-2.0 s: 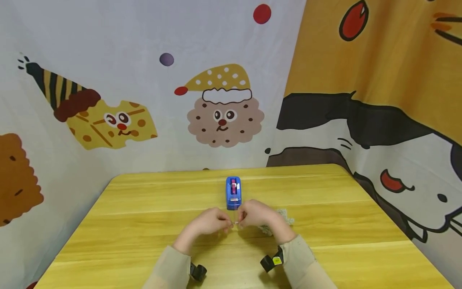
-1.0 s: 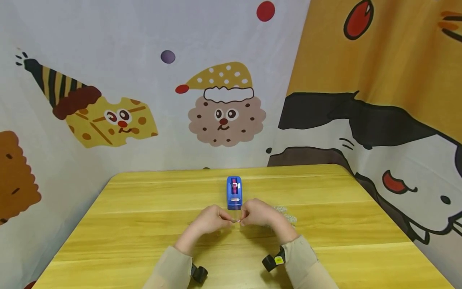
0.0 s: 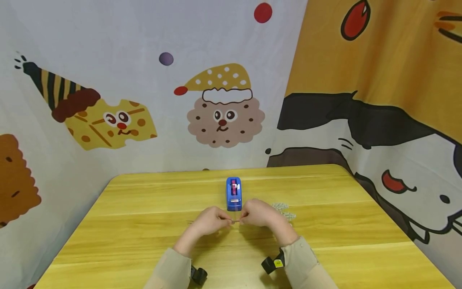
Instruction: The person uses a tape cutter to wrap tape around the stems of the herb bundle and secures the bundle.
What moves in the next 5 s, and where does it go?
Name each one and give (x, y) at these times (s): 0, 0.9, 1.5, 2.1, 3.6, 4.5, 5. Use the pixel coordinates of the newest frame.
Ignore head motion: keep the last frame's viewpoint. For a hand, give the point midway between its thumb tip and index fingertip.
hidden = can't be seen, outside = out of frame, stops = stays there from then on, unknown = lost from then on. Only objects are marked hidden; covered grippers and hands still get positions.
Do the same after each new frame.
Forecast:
pale green herb bundle with thin stems: (281, 214) (282, 215) (280, 212) (279, 211) (278, 208) (277, 207) (274, 207)
left hand: (233, 225) (233, 223) (233, 222) (233, 218) (233, 217) (230, 215) (226, 213)
right hand: (242, 225) (243, 224) (241, 223) (243, 221) (242, 217) (242, 214) (240, 214)

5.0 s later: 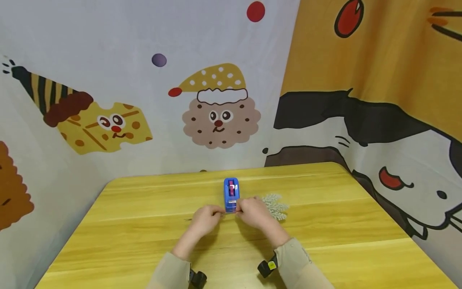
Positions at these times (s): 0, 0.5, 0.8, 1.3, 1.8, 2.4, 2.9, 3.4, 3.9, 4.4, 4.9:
left hand: (224, 214) (225, 215) (224, 213) (223, 213) (223, 213) (225, 185) stops

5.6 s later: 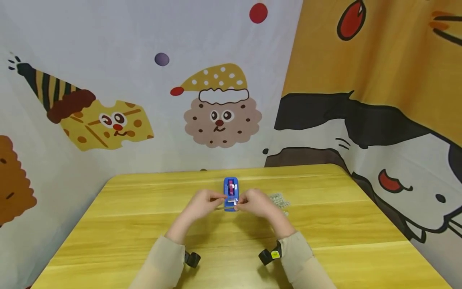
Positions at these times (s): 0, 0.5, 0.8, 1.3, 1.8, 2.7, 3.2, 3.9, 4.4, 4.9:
pale green herb bundle with thin stems: (276, 201) (278, 200) (278, 201) (277, 203) (275, 201) (277, 203) (277, 203) (275, 201) (276, 202) (282, 212)
left hand: (227, 200) (226, 208) (224, 207) (223, 206) (223, 205) (223, 204) (223, 203) (223, 203) (223, 204) (227, 216)

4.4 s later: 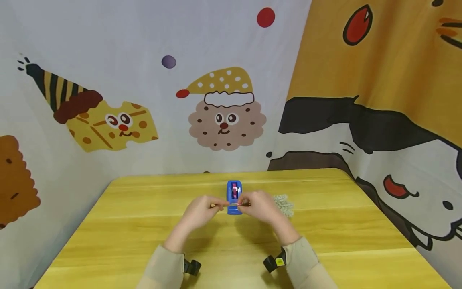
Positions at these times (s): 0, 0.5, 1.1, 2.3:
pale green herb bundle with thin stems: (281, 206) (287, 215) (289, 217) (286, 220)
left hand: (227, 207) (231, 218) (228, 222) (224, 228)
right hand: (239, 209) (244, 219) (246, 223) (244, 230)

